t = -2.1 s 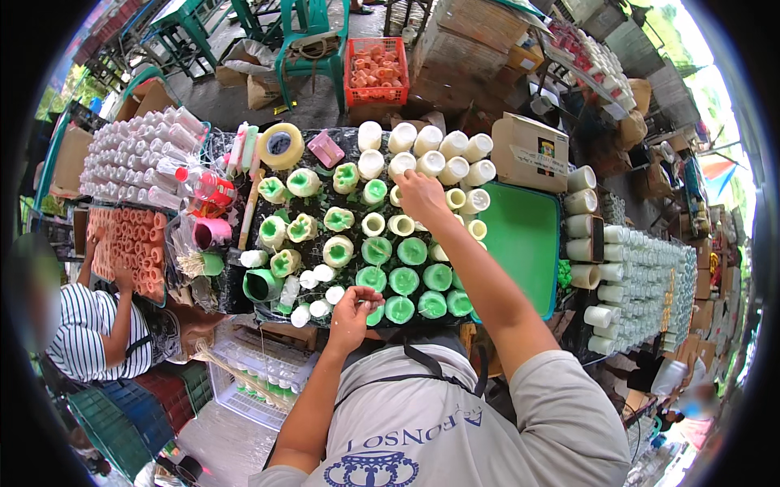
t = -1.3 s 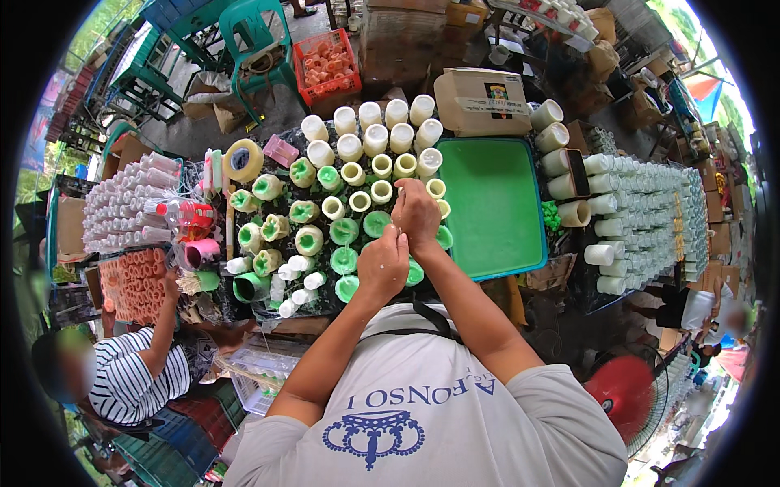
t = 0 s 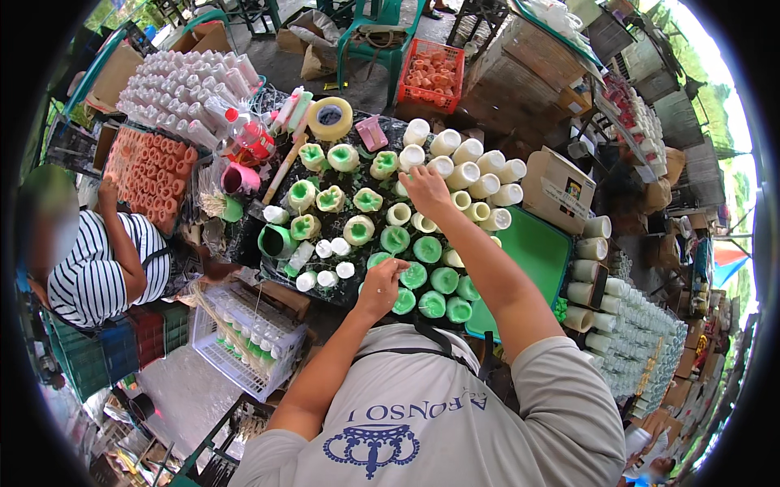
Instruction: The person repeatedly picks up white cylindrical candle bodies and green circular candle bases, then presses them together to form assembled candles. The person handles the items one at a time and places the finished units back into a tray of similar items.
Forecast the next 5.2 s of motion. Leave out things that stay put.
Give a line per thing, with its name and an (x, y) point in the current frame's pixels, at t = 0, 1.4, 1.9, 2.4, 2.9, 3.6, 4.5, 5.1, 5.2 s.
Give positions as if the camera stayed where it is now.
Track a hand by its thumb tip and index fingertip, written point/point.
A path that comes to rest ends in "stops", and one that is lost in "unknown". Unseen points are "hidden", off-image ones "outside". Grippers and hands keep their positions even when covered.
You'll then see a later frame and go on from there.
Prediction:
green candle in a white cylindrical mold: (402, 187) (509, 308) (509, 310) (508, 314) (492, 345) (483, 364) (479, 394) (467, 393) (467, 392)
left hand: (399, 274)/(404, 266) (515, 313)/(508, 311) (508, 304)/(501, 293) (503, 306)/(503, 302) (496, 348)/(490, 339) (487, 355)/(482, 351) (485, 377)/(485, 381) (474, 372)/(475, 374) (477, 371)/(475, 376)
right hand: (411, 187)/(405, 177) (519, 319)/(505, 303) (518, 317)/(507, 305) (521, 324)/(514, 304) (499, 357)/(493, 336) (496, 372)/(485, 353) (494, 391)/(482, 387) (485, 389)/(475, 388) (485, 388)/(475, 388)

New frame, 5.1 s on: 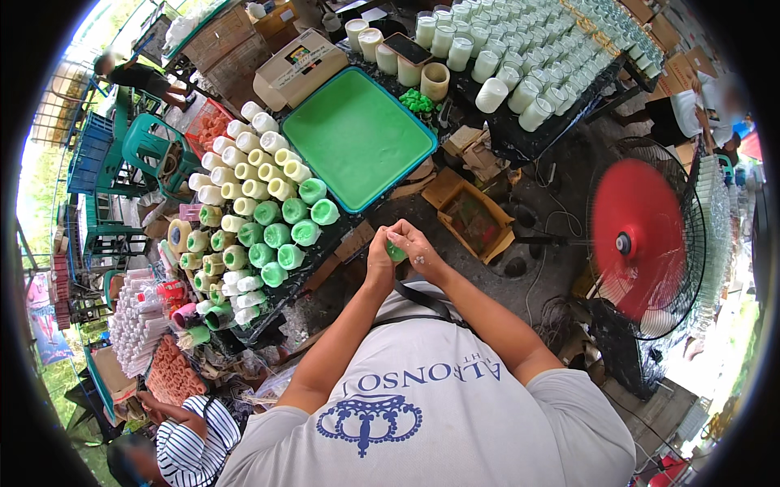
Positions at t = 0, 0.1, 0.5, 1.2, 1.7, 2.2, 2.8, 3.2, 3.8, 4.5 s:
green candle in a white cylindrical mold: (396, 250) (397, 248) (388, 235) (406, 223) (395, 212) (398, 216) (407, 218) (400, 221) (416, 215) (399, 224)
left hand: (382, 228)/(395, 227) (385, 225)/(399, 228) (376, 220)/(399, 219) (393, 213)/(411, 211) (377, 205)/(398, 200) (377, 204)/(404, 205) (388, 202)/(412, 201) (380, 202)/(404, 204) (423, 226)/(416, 203) (374, 203)/(403, 201)
right hand: (396, 228)/(389, 238) (398, 228)/(392, 238) (400, 215)/(387, 222) (420, 207)/(407, 200) (410, 200)/(397, 195) (404, 208)/(398, 206) (421, 208)/(405, 196) (416, 215)/(397, 201) (430, 201)/(406, 201) (408, 206)/(404, 201)

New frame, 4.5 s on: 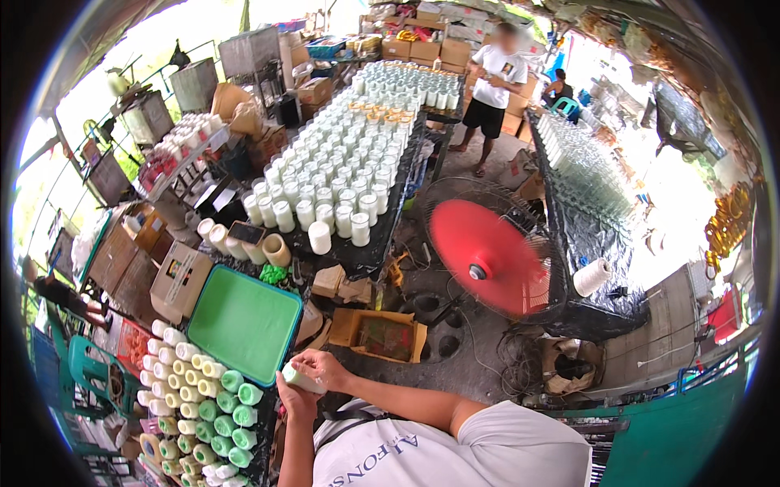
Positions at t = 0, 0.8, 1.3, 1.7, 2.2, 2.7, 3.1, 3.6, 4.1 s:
green candle in a white cylindrical mold: (301, 379) (288, 370) (290, 373) (289, 372) (274, 378) (289, 385) (288, 392) (287, 387) (284, 387)
left hand: (276, 371)/(298, 360) (266, 371)/(291, 359) (269, 374)/(295, 363) (267, 376)/(292, 363) (258, 378)/(282, 364) (261, 385)/(284, 368) (259, 389)/(289, 372) (260, 384)/(291, 373) (260, 388)/(284, 373)
right hand: (295, 363)/(293, 360) (290, 378)/(291, 360) (291, 382)/(299, 366) (294, 376)/(299, 365) (289, 382)/(284, 373) (299, 364)/(300, 362) (288, 382)/(288, 378) (290, 387)/(292, 376) (288, 394)/(297, 383)

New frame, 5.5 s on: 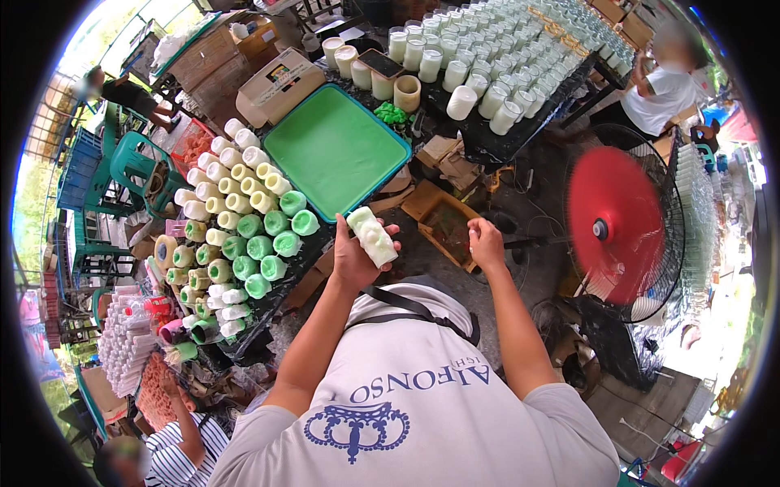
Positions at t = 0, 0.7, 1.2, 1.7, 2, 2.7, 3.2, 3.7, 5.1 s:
green candle in a white cylindrical mold: (372, 236) (375, 242) (365, 236) (364, 240) (359, 241) (354, 233) (358, 229) (362, 224) (353, 218)
left hand: (339, 216)/(378, 221) (361, 221)/(382, 227) (363, 223)/(365, 218) (351, 226)/(361, 221) (351, 226)/(358, 219) (347, 221)/(351, 213) (335, 215)/(363, 215) (345, 222)/(358, 207) (331, 218)/(348, 199)
right hand: (465, 229)/(469, 227) (385, 224)/(389, 227) (381, 235)/(385, 232) (384, 239)/(387, 239) (380, 245)/(383, 241) (370, 240)/(375, 235) (444, 235)/(447, 222) (372, 209)/(358, 198) (365, 205)/(352, 192)

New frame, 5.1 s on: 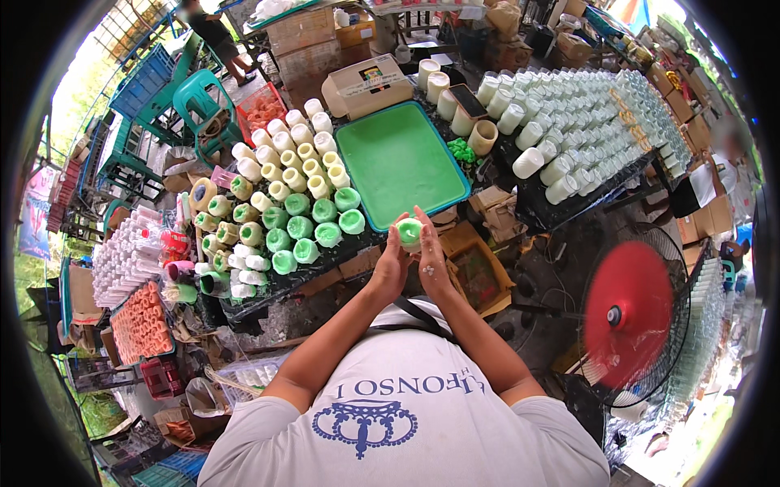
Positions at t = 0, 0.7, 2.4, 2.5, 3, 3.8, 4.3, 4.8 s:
green candle in a white cylindrical mold: (409, 234) (410, 232) (354, 232) (350, 233) (317, 222) (284, 280) (284, 298) (309, 280)
left hand: (390, 227)/(409, 215) (386, 217)/(409, 209) (328, 225)/(342, 219) (323, 228)/(336, 221) (292, 228)/(299, 221) (272, 297)/(273, 281) (281, 319)/(276, 308) (303, 297)/(295, 283)
right hand: (427, 227)/(416, 210) (434, 223)/(422, 209) (354, 239)/(357, 221) (355, 240)/(351, 220) (315, 212)/(314, 203) (266, 276)/(262, 284) (284, 280)/(281, 296) (306, 256)/(294, 272)

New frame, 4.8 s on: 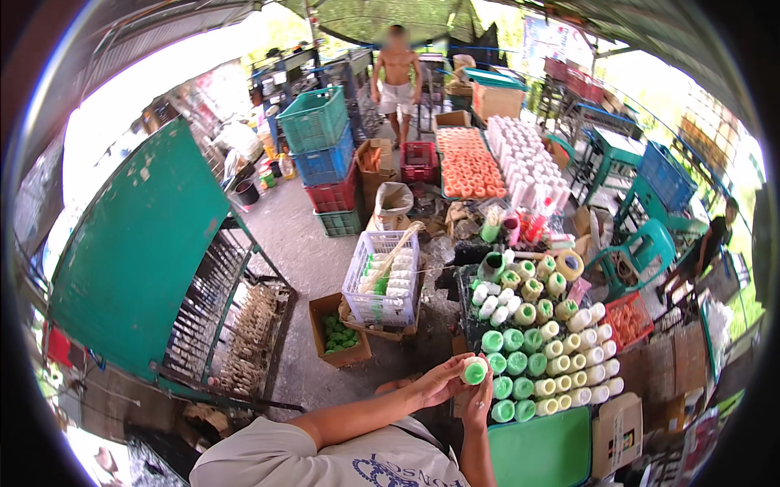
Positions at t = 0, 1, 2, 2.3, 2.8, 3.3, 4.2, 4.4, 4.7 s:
green candle in a white cylindrical mold: (473, 370) (501, 369) (504, 386) (506, 386) (495, 381) (483, 387) (472, 385) (472, 385) (483, 383)
left hand: (461, 363)/(474, 355) (492, 363)/(504, 365) (493, 368)/(507, 361) (499, 381)/(506, 359) (490, 367)/(500, 361) (478, 355)/(489, 365) (471, 363)/(484, 374) (472, 363)/(486, 374) (482, 359)/(496, 371)
right hand: (493, 375)/(483, 358) (517, 385)/(514, 372) (513, 396)/(513, 376) (515, 396)/(512, 373) (508, 388)/(506, 374) (510, 388)/(502, 376) (505, 385)/(489, 385) (505, 384)/(489, 388) (509, 384)/(503, 380)

